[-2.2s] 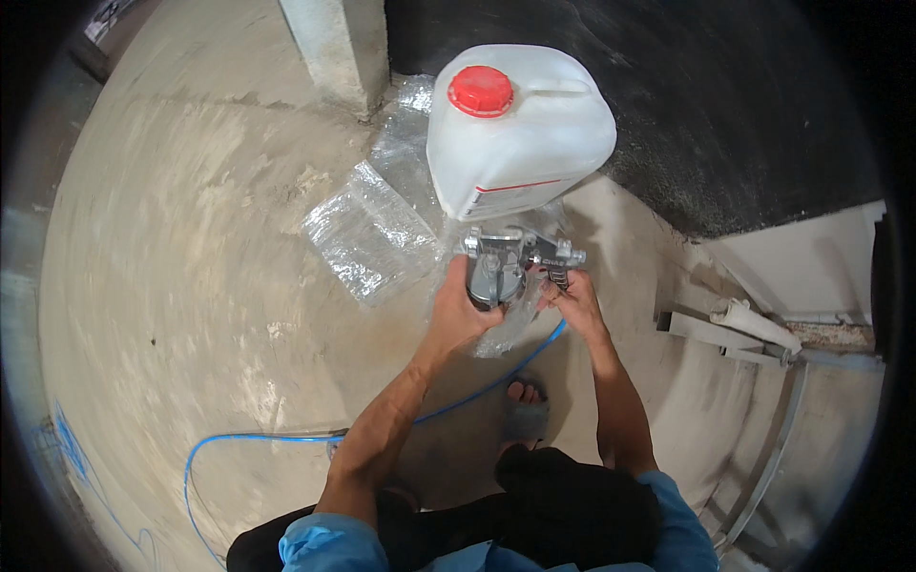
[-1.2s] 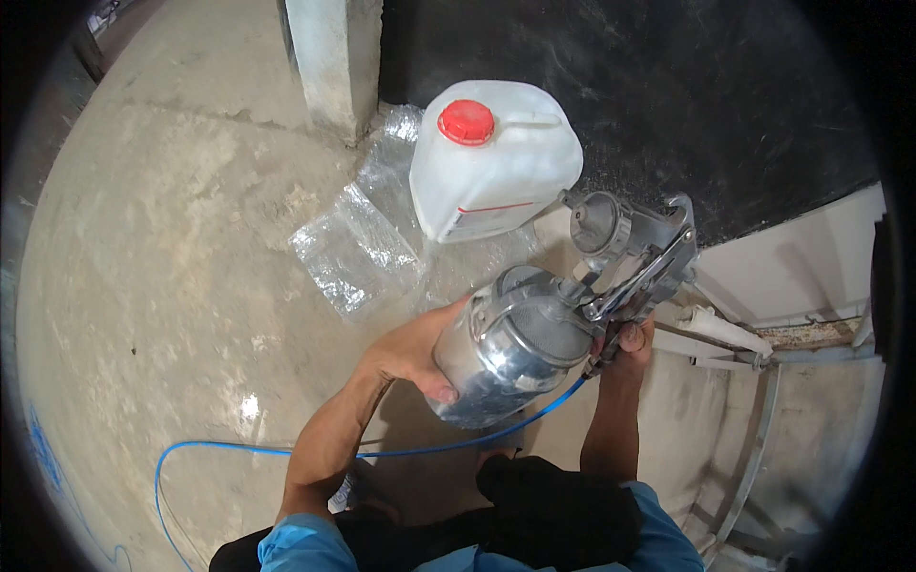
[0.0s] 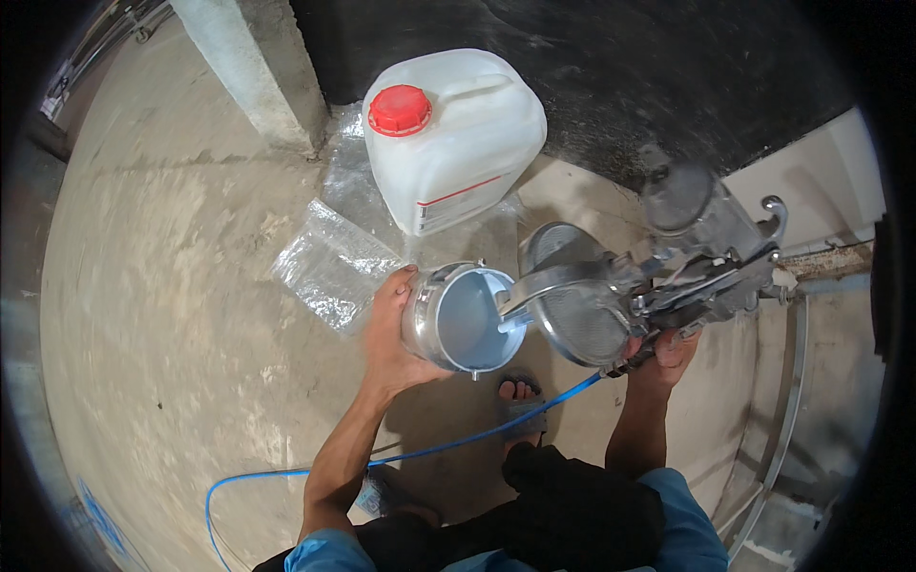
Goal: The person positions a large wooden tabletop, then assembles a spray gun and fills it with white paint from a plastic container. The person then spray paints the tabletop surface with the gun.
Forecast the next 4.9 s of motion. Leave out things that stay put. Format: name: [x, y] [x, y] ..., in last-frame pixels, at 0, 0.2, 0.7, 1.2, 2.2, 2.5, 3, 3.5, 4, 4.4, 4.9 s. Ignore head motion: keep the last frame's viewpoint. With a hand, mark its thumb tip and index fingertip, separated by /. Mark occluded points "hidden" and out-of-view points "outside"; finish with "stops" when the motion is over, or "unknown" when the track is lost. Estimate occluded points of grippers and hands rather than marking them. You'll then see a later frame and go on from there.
metal spray gun with blue hose: [687, 279] [726, 266] [724, 221] [669, 238] [112, 553] [115, 530] hidden hidden hidden hidden hidden
metal paint cup: [461, 319] [438, 300] [334, 274] [324, 276] stops
red screw cap: [399, 110] [399, 110] [399, 110] [399, 110] [388, 110] [395, 109] [399, 123] [470, 264] [478, 311] stops
left hand: [461, 363]/[413, 280] [451, 348]/[386, 273] [374, 300]/[303, 281] [342, 316]/[305, 291] [136, 515]/[130, 501] [143, 511]/[141, 494] [157, 533]/[151, 511] [49, 446]/[50, 433] unknown
right hand: [664, 338]/[663, 291] [710, 334]/[688, 284] [715, 282]/[687, 271] [664, 302]/[627, 292] [355, 127]/[393, 87] [374, 134]/[406, 96] [419, 143]/[380, 123] [475, 290]/[452, 248] [465, 281]/[458, 258] [398, 119]/[392, 104] [414, 97]/[421, 91]

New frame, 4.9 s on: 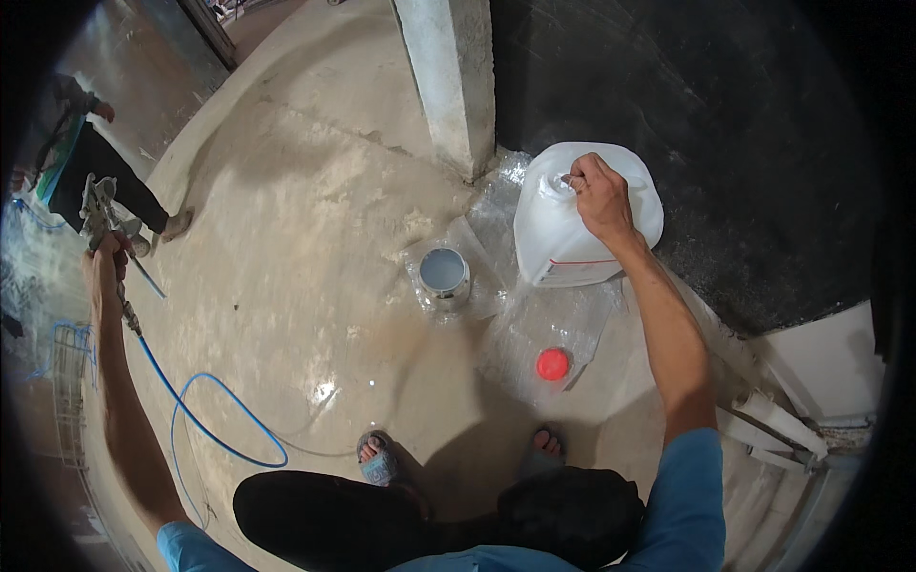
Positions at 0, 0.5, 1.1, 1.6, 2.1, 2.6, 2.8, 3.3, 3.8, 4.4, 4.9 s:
metal spray gun with blue hose: [105, 222] [106, 217] [106, 224] [63, 187] [63, 187] hidden hidden hidden hidden hidden hidden
white plastic jug: [584, 217] [584, 217] [576, 215] [581, 214] [588, 238] [540, 245] [522, 251] [501, 249] [497, 251] [487, 255] [496, 249]
translucent plastic inner plug: [558, 184] [606, 138] [655, 167] [657, 162] [631, 201] [536, 244] [498, 247] [455, 255] [446, 260] [438, 261] [477, 240]
left hand: [112, 236]/[122, 245] [111, 236]/[122, 243] [96, 250]/[104, 252] [430, 281]/[437, 261] [516, 255]/[543, 255] unknown
right hand: [571, 176]/[578, 174] [597, 147]/[595, 142] [652, 172]/[648, 169] [653, 163]/[639, 159] [587, 218]/[599, 185] [544, 244]/[544, 210] [502, 249]/[508, 215] [460, 252]/[482, 214] [462, 254]/[472, 216] [457, 258]/[468, 219] [490, 237]/[498, 206]

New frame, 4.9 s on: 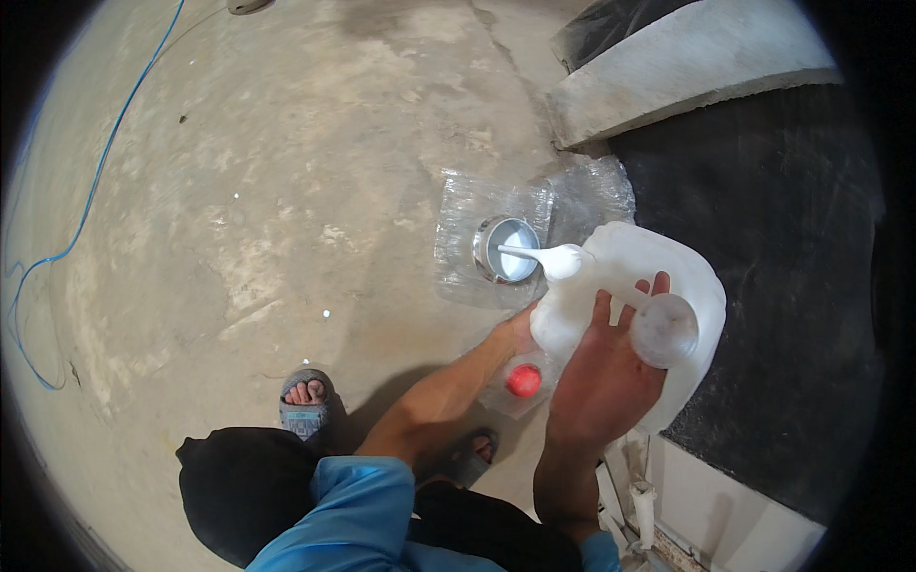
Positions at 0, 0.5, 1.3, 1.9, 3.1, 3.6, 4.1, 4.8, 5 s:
white plastic jug: [633, 315] [616, 298] [633, 323] stops
translucent plastic inner plug: [664, 330] [708, 337] [717, 377] [669, 329] [671, 333] [663, 330] stops
right hand: [668, 331]/[668, 281] [704, 337]/[697, 296] [713, 378]/[702, 351] [679, 336]/[682, 335] [666, 357]/[687, 320] [694, 347]/[762, 304] [646, 301]/[703, 251] [643, 440]/[657, 424] [650, 435]/[665, 424]

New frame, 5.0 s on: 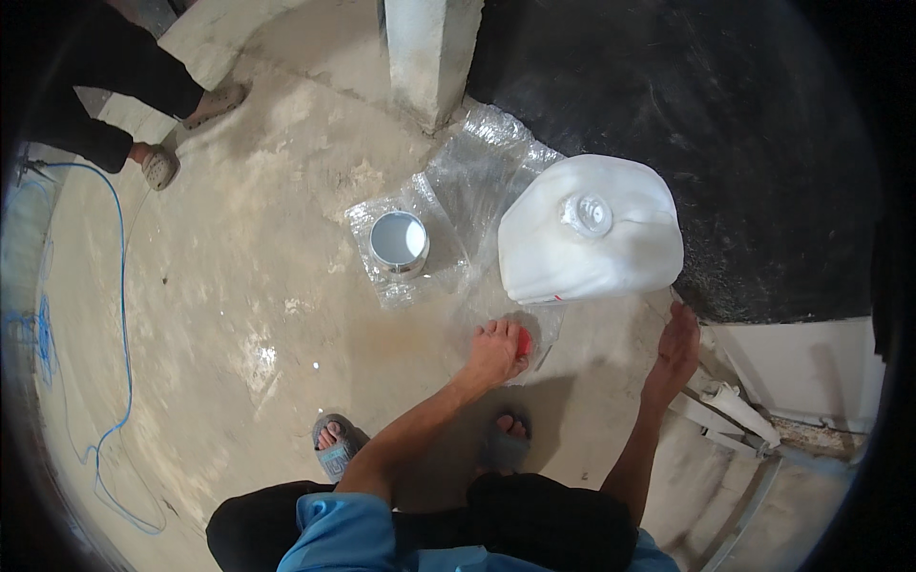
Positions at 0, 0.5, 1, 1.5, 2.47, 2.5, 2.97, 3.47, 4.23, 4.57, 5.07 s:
metal spray gun with blue hose: hidden hidden hidden hidden hidden hidden [321, 183] [342, 209] [382, 238] stops
red screw cap: [521, 342] [591, 206] [592, 218] stops
left hand: [520, 361]/[515, 324] [582, 228]/[568, 180] [583, 247]/[582, 193] [696, 138]/[695, 72] [81, 263]/[77, 200] [103, 256]/[102, 193] [306, 212]/[319, 218] [336, 237]/[349, 230] [369, 266]/[371, 258] [370, 271]/[371, 266] [379, 276]/[377, 272]
right hand: [667, 329]/[680, 308] [641, 237]/[665, 213] [633, 241]/[656, 218] [638, 241]/[659, 218] [633, 284]/[667, 259] [635, 283]/[669, 256] [504, 304]/[502, 268] [448, 288]/[468, 259] [437, 316]/[461, 287] [413, 305]/[454, 268] [380, 291]/[437, 255]

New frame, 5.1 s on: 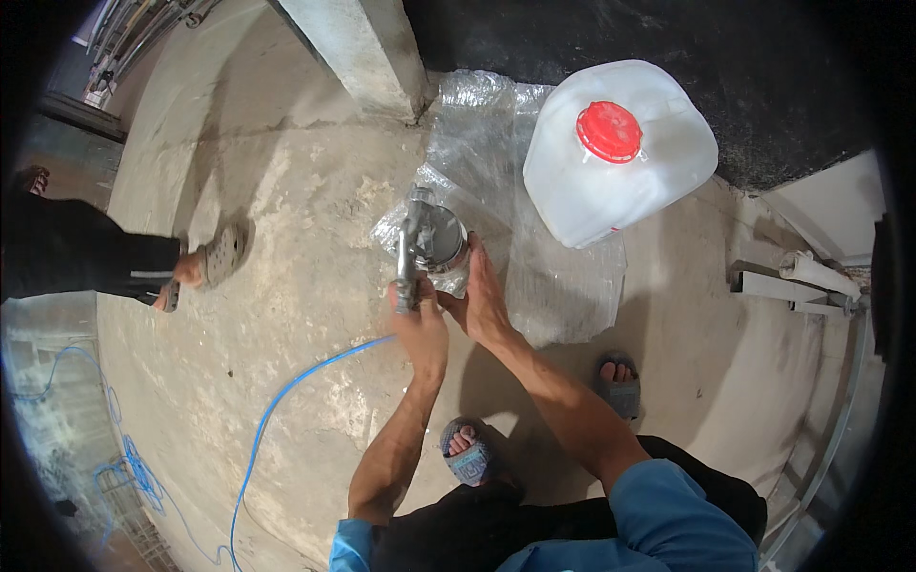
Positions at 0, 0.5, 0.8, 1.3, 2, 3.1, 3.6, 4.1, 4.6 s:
metal spray gun with blue hose: [415, 243] [437, 252] [461, 247] [450, 226] [478, 218] [476, 243] [480, 238] [483, 232] [474, 237]
left hand: [425, 280]/[422, 278] [470, 288]/[451, 286] [488, 288]/[460, 279] [466, 269]/[403, 235] [466, 275]/[408, 233] [440, 280]/[421, 224] [425, 254]/[421, 222] [416, 241]/[420, 224] [409, 239]/[413, 226]
right hand: [434, 293]/[473, 234] [451, 277]/[467, 224] [489, 290]/[484, 247] [480, 264]/[470, 243] [517, 236]/[499, 209] [496, 282]/[489, 255] [490, 269]/[487, 257] [490, 269]/[491, 254] [480, 267]/[480, 250]

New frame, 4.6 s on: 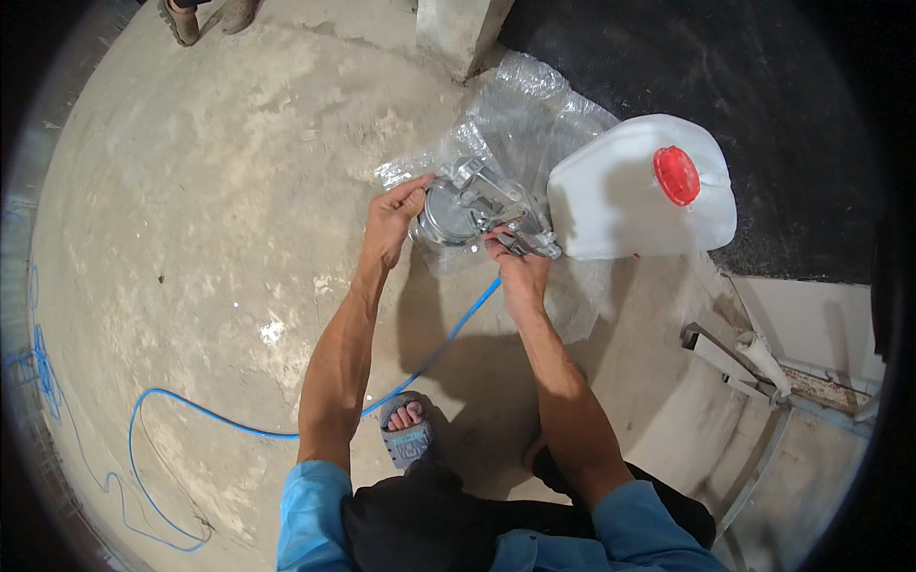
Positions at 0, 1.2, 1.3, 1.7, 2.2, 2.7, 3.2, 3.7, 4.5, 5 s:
metal spray gun with blue hose: [498, 212] [502, 213] [501, 208] [481, 217] [457, 228] [466, 224] [503, 228] [515, 218] stops
left hand: [423, 190]/[429, 178] [460, 246]/[445, 170] [457, 245]/[446, 169] [455, 242]/[439, 170] [445, 247]/[435, 177] [438, 243]/[433, 175] [427, 207]/[438, 184] [430, 194]/[445, 187] [434, 209]/[436, 189] [464, 221]/[431, 185]
right hand: [486, 243]/[493, 227] [484, 248]/[491, 232] [483, 244]/[490, 228] [456, 253]/[460, 235] [435, 260]/[446, 251] [444, 259]/[504, 213] [469, 267]/[487, 248] [477, 262]/[499, 242] [472, 269]/[499, 243] [472, 272]/[502, 234]

